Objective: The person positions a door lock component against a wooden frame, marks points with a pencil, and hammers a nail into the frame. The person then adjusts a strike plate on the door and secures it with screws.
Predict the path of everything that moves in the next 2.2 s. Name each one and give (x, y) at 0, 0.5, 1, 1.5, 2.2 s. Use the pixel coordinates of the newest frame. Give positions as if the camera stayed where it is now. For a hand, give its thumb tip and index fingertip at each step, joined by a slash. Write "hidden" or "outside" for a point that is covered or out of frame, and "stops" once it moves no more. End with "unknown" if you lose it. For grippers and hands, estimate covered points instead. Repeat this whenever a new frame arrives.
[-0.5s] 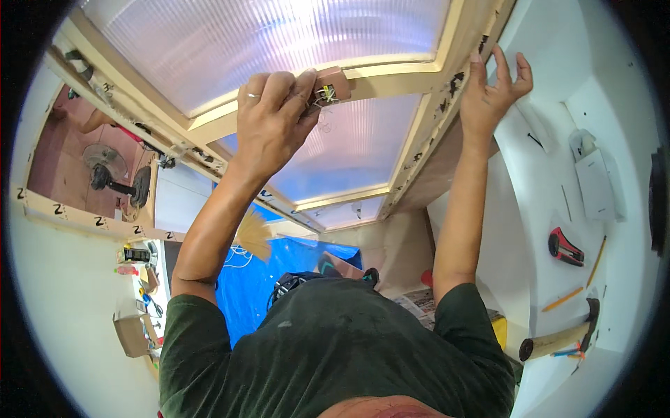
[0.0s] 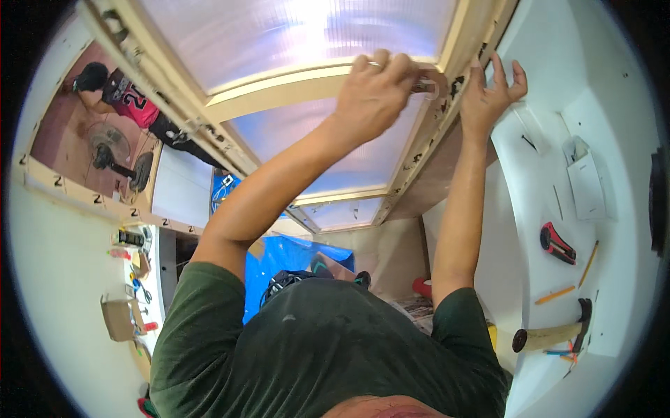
brown wooden block tool with white string: (424, 83) (356, 205) (275, 229) (260, 170) (306, 166)
left hand: (407, 94)/(416, 75) (348, 211)/(353, 196) (271, 220)/(281, 224) (275, 177)/(258, 167) (300, 164)/(290, 144)
right hand: (471, 63)/(488, 54) (434, 73)/(442, 62) (242, 104)/(242, 100) (274, 208)/(264, 142) (316, 191)/(307, 138)

